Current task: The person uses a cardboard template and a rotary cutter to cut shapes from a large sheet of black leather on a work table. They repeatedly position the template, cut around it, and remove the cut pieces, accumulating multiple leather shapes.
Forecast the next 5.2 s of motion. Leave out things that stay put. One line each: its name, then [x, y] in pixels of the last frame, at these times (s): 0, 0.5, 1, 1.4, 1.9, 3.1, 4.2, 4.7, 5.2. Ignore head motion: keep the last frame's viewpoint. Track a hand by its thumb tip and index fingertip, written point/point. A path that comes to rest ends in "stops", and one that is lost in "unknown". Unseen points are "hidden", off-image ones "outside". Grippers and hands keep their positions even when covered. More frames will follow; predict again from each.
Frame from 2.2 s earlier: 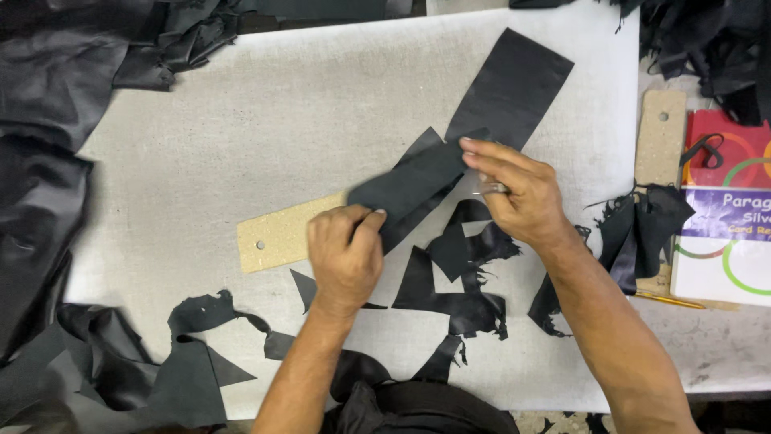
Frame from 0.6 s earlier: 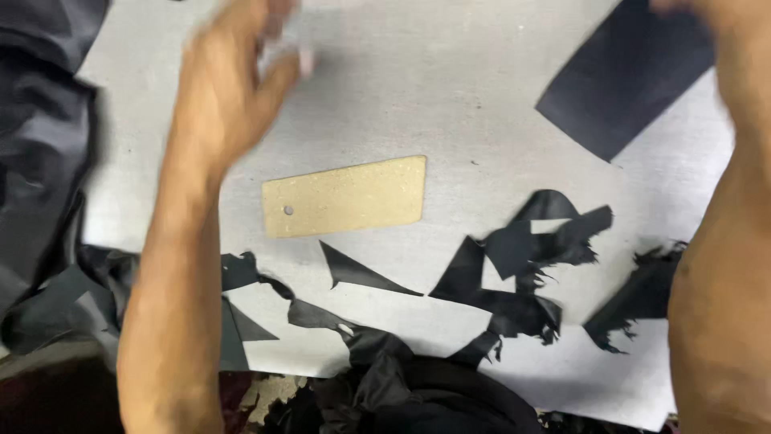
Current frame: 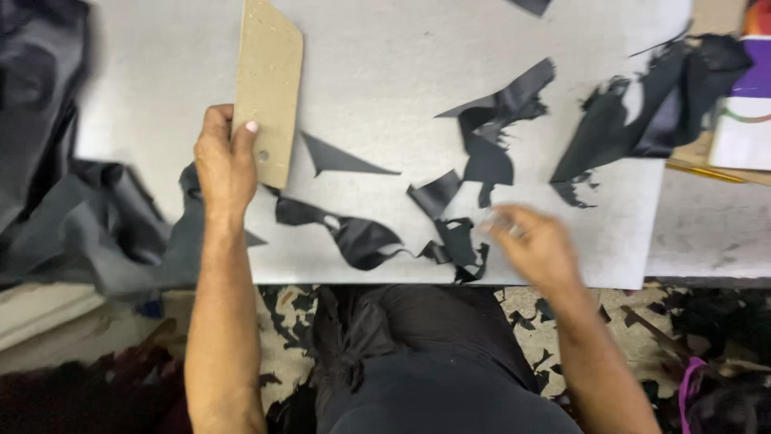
metal cutting knife: [506, 225] [457, 190] [364, 284] [312, 352] [365, 124] hidden [686, 163] outside [508, 132]
wide tapered cardboard template: [269, 90] [156, 330] outside outside hidden hidden hidden hidden hidden
narrow cardboard template with writing: outside outside outside outside outside outside outside outside [510, 95]
long ragged black leather strip: [212, 181] [212, 181] [212, 181] [212, 181] [212, 181] [297, 157] [369, 203] [362, 204] [380, 200]
jagged black leather offcut: [482, 163] [452, 220] hidden hidden hidden hidden hidden hidden hidden
small triangular leather scrap: [337, 158] [337, 158] [337, 158] [337, 158] [336, 141] hidden hidden hidden hidden
left hand: [254, 126]/[247, 117] [177, 349]/[174, 344] outside outside [241, 334]/[225, 327] [231, 189]/[219, 192] [282, 181]/[270, 162] [271, 179]/[256, 160] [278, 180]/[270, 154]
right hand: [494, 219]/[502, 205] [460, 199]/[469, 185] [367, 297]/[368, 277] [319, 353]/[319, 340] [353, 154]/[377, 120] [615, 161]/[615, 156] [667, 169]/[677, 157] [691, 7]/outside [569, 102]/[583, 94]

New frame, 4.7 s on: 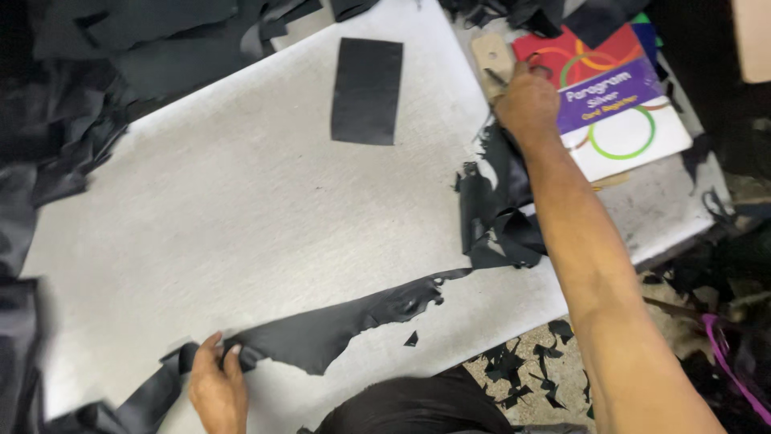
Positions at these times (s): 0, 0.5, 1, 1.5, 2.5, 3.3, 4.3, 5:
metal cutting knife: [496, 80] [417, 222] [333, 371] [388, 303] [281, 352] [379, 324] [517, 321] [479, 266]
narrow cardboard template with writing: [495, 70] [400, 199] [304, 330] [318, 318] [350, 310] [344, 310] [407, 93] [407, 93]
long ragged black leather strip: [331, 328] [349, 315] [385, 300] [404, 288] [411, 293] [398, 293] [467, 286] [412, 281]
left hand: [236, 347]/[217, 336] [241, 348]/[224, 328] [251, 363]/[255, 347] [355, 363]/[349, 319] [329, 313]/[332, 312] [291, 322]/[333, 307] [465, 237]/[469, 192] [302, 325]/[294, 334]
right hand: [497, 85]/[527, 58] [435, 198]/[440, 190] [331, 357]/[330, 342] [389, 316]/[392, 294] [279, 354]/[279, 342] [405, 331]/[378, 316] [504, 319]/[495, 316] [465, 277]/[472, 258]

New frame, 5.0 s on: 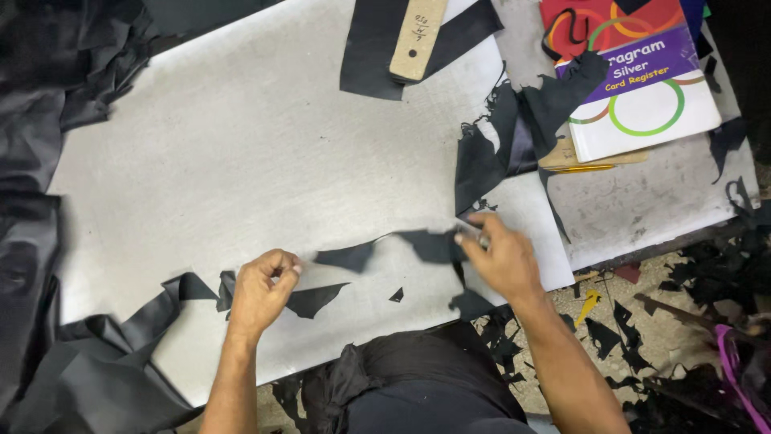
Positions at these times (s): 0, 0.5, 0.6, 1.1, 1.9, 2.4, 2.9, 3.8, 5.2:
metal cutting knife: [475, 234] [300, 279] [259, 315] [567, 169] [356, 322] [464, 216] [454, 189] [435, 40] [337, 246]
narrow cardboard template with writing: [419, 30] [419, 30] [419, 30] [419, 30] [419, 30] [419, 30] [419, 30] [411, 39] [391, 235]
large ragged black leather piece: [102, 374] [101, 382] [88, 395] [128, 379] stops
long ragged black leather strip: [410, 245] [379, 259] [318, 268] [517, 233] [550, 154] stops
ragged black leather scrap with thin tail: [518, 127] [395, 220] [336, 233] [318, 243] [227, 385] [348, 266] [366, 249] [360, 257] [311, 271]
left hand: [295, 268]/[286, 276] [208, 281]/[202, 278] [150, 294]/[139, 280] [308, 280]/[302, 248] [137, 334]/[134, 332] [302, 210]/[284, 182] [399, 303]/[384, 246] [360, 310]/[327, 268] [432, 293]/[387, 248]
right hand: [459, 243]/[470, 226] [292, 280]/[294, 268] [269, 318]/[259, 294] [526, 179]/[539, 169] [352, 327]/[335, 324] [460, 217]/[467, 205] [444, 196]/[459, 195] [404, 41]/[418, 33] [363, 244]/[342, 238]

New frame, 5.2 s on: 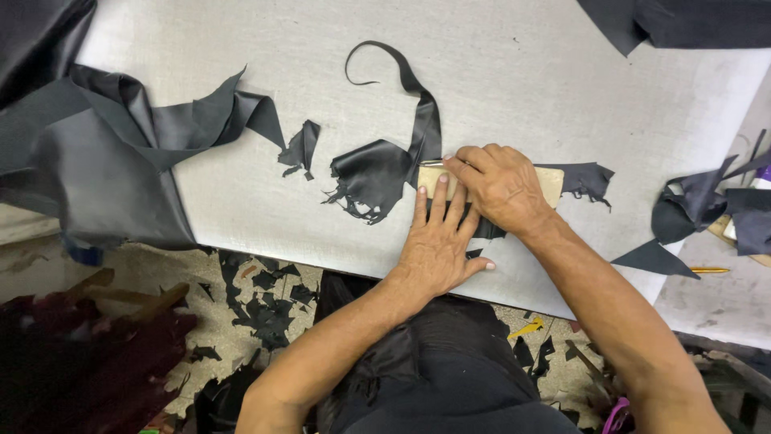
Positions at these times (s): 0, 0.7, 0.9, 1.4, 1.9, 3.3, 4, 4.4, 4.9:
metal cutting knife: [438, 164] [602, 181] [555, 190] [550, 257] [422, 207] [545, 249] [590, 262] [584, 237] [498, 222]
narrow cardboard template with writing: [490, 186] [481, 188] [479, 185] [481, 186] [503, 194] [550, 156] [723, 0] stops
long ragged black leather strip: [705, 207] [705, 207] [705, 207] [705, 207] [705, 207] [705, 207] [611, 210] [403, 140] hidden
ragged black leather scrap with thin tail: [404, 175] [419, 178] [423, 176] [410, 177] [479, 220] [397, 157] [397, 157] [353, 177] [460, 232]
left hand: [496, 265]/[477, 196] [501, 252]/[500, 194] [516, 231]/[539, 179] [481, 212]/[523, 184] [471, 179]/[506, 187] [532, 172]/[532, 152] [514, 187]/[507, 174] [340, 182]/[334, 171] [411, 282]/[423, 266]
right hand: [466, 179]/[452, 160] [613, 194]/[608, 180] [551, 216]/[562, 193] [544, 274]/[554, 256] [420, 209]/[425, 200] [555, 256]/[567, 239] [592, 264]/[617, 259] [586, 234]/[595, 229] [497, 226]/[504, 226]

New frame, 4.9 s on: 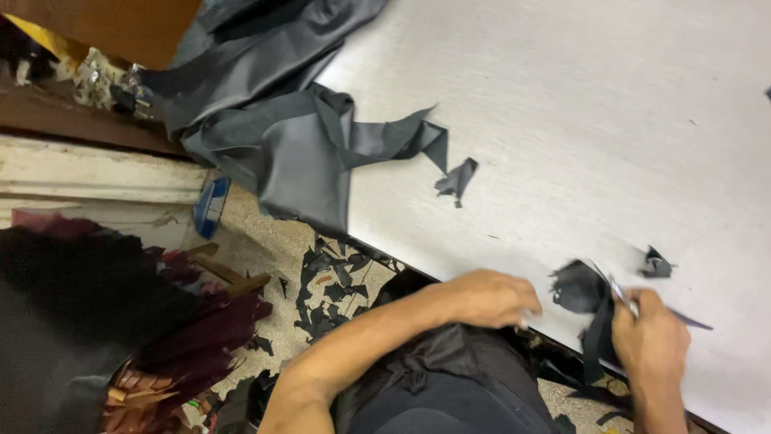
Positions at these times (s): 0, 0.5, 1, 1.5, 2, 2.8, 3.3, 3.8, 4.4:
metal cutting knife: [623, 298] [578, 269] [593, 120] [685, 319] [592, 255] [594, 202] [576, 369] outside [705, 295]
large ragged black leather piece: [289, 157] [280, 150] [267, 146] [318, 163] [333, 167] [449, 178] [496, 353] [582, 172] [566, 170]
left hand: [526, 330]/[540, 318] [331, 154]/[334, 121] [349, 102]/[349, 93] [492, 192]/[482, 176] [455, 175]/[454, 142] unknown
right hand: [622, 301]/[629, 304] [560, 268]/[578, 259] [597, 118]/[586, 111] [680, 318]/[694, 312] [584, 257]/[602, 263] [584, 211]/[601, 218] [553, 381]/[563, 392] outside [687, 291]/[698, 284]

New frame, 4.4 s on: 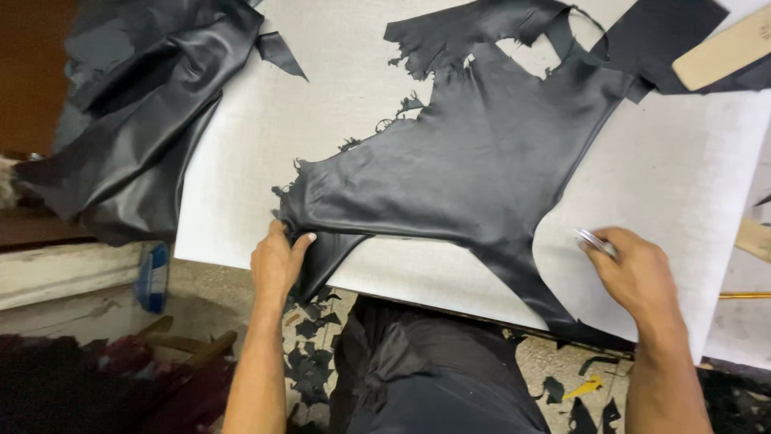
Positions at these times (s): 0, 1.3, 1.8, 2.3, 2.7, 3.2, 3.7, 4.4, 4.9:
metal cutting knife: [599, 244] hidden [680, 158] [605, 241] [621, 247] [636, 251] [628, 249] [617, 246] outside
large ragged black leather piece: [464, 163] [515, 377] [449, 126] [432, 170] [439, 174] [444, 176] [422, 185] [426, 177] [504, 218]
left hand: [309, 233]/[285, 229] [434, 308]/[449, 304] [243, 86]/[253, 78] unknown

